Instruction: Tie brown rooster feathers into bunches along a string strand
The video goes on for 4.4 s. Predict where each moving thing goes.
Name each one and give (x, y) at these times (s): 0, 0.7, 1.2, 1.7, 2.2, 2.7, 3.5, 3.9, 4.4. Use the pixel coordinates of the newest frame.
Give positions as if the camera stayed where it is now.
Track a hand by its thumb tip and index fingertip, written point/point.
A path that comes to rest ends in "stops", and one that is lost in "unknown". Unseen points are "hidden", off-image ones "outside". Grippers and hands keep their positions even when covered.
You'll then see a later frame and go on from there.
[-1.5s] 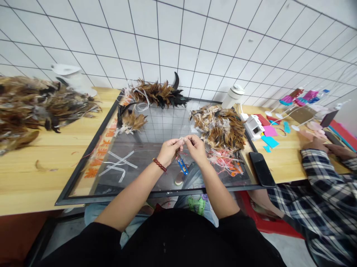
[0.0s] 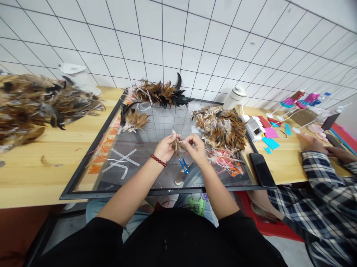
left hand: (179, 135)/(179, 136) (185, 137)/(184, 143) (188, 141)/(186, 146) (185, 137)/(184, 141) (188, 142)/(188, 145) (182, 137)/(181, 140) (183, 137)/(182, 141) (177, 133)/(177, 136) (176, 132)/(175, 135)
right hand: (185, 142)/(185, 144) (192, 146)/(184, 136) (188, 137)/(185, 137) (185, 149)/(188, 150) (187, 138)/(186, 140) (203, 133)/(202, 135) (201, 133)/(201, 135) (201, 119)/(204, 119) (226, 120)/(230, 124)

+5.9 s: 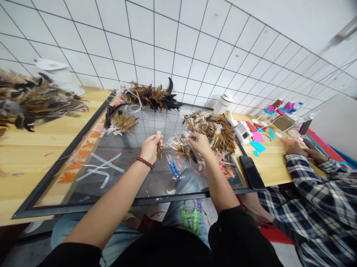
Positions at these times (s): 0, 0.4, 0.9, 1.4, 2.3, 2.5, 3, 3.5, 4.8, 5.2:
small bunch of brown feathers: (159, 148) (160, 148) (160, 147) (159, 147) (164, 147) (165, 148) (165, 146) (154, 141) (156, 144) (153, 143)
handful of loose brown feathers: (181, 146) (184, 152) (178, 155) stops
left hand: (163, 133)/(162, 137) (163, 133)/(163, 137) (161, 134)/(163, 136) (162, 133)/(163, 136) (168, 137)/(168, 139) (170, 137)/(169, 139) (167, 135)/(167, 137) (151, 125)/(152, 129) (155, 129)/(156, 132) (153, 128)/(154, 132)
right hand: (187, 139)/(187, 140) (178, 136)/(181, 136) (217, 133)/(219, 136) (183, 140)/(184, 141) (179, 142)/(178, 143) (178, 140)/(177, 142) (177, 143)/(177, 142) (172, 167)/(167, 165) (175, 141)/(174, 140) (165, 135)/(166, 136)

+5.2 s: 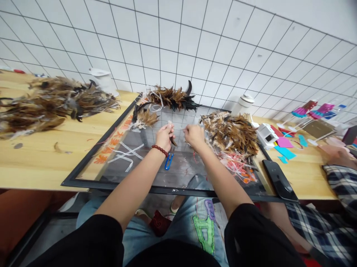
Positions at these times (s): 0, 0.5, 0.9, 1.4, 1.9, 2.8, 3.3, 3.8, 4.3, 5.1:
small bunch of brown feathers: (172, 138) (179, 141) (179, 141) (179, 141) (178, 141) (184, 143) (176, 139) (177, 140) (181, 140) (175, 140)
left hand: (174, 124)/(174, 127) (185, 129)/(184, 133) (182, 127)/(180, 133) (183, 127)/(181, 133) (181, 126)/(180, 132) (192, 136)/(190, 141) (179, 124)/(179, 130) (180, 126)/(180, 131) (187, 129)/(186, 131) (177, 124)/(177, 130)
right hand: (184, 132)/(184, 134) (184, 131)/(185, 136) (182, 132)/(182, 136) (182, 133)/(182, 137) (183, 133)/(183, 135) (190, 131)/(189, 134) (195, 135)/(193, 132) (187, 132)/(185, 133) (185, 131)/(185, 137) (197, 139)/(197, 139)

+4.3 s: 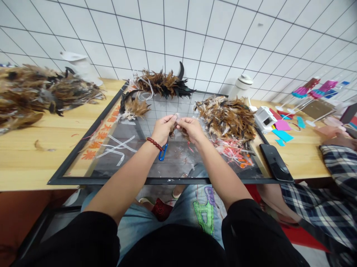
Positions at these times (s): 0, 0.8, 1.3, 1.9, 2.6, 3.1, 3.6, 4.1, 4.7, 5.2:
left hand: (178, 115)/(178, 118) (167, 111)/(168, 117) (168, 112)/(169, 118) (172, 113)/(173, 118) (174, 114)/(174, 120) (180, 117)/(179, 123) (181, 118)/(180, 124) (180, 117)/(179, 123) (182, 119)/(181, 125) (179, 117)/(178, 122)
right hand: (176, 118)/(178, 125) (191, 126)/(192, 126) (189, 124)/(191, 126) (177, 119)/(178, 121) (175, 119)/(177, 121) (179, 118)/(180, 120) (181, 118)/(177, 116) (180, 117)/(177, 116) (181, 117)/(179, 117) (189, 112)/(187, 114)

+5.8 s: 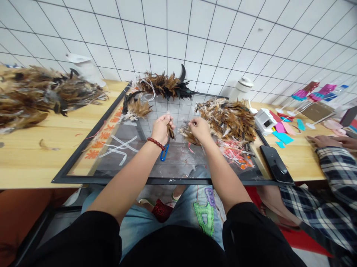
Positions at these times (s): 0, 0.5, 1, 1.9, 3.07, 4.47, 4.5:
small bunch of brown feathers: (170, 130) (175, 131) (174, 131) (179, 125) (172, 119) (193, 121) (195, 122)
left hand: (172, 114)/(172, 119) (176, 117)/(176, 121) (175, 121)/(173, 122) (182, 121)/(181, 125) (174, 116)/(175, 120) (177, 119)/(177, 122) (174, 118)/(174, 120)
right hand: (189, 125)/(189, 126) (182, 120)/(182, 122) (177, 126)/(177, 127) (187, 118)/(185, 121) (184, 181)/(173, 176) (207, 112)/(206, 116) (206, 112)/(205, 116)

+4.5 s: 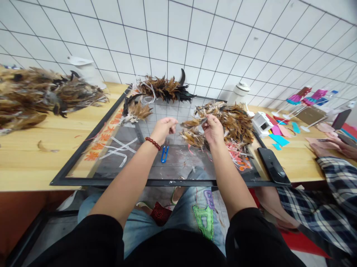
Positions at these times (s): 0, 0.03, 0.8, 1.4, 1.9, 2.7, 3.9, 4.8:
small bunch of brown feathers: (193, 123) (195, 124) (174, 140) (176, 141) (180, 132) (181, 132) (184, 109) (165, 111)
left hand: (177, 121)/(177, 124) (175, 120)/(174, 122) (184, 125)/(184, 130) (188, 130)/(184, 133) (181, 127)/(181, 132) (178, 130)/(181, 132) (184, 124)/(181, 124) (178, 118)/(178, 120)
right hand: (207, 115)/(206, 118) (206, 115)/(205, 118) (193, 118)/(190, 119) (185, 124)/(184, 127) (183, 125)/(182, 126) (184, 129)/(180, 132) (191, 120)/(189, 128) (186, 122)/(185, 124)

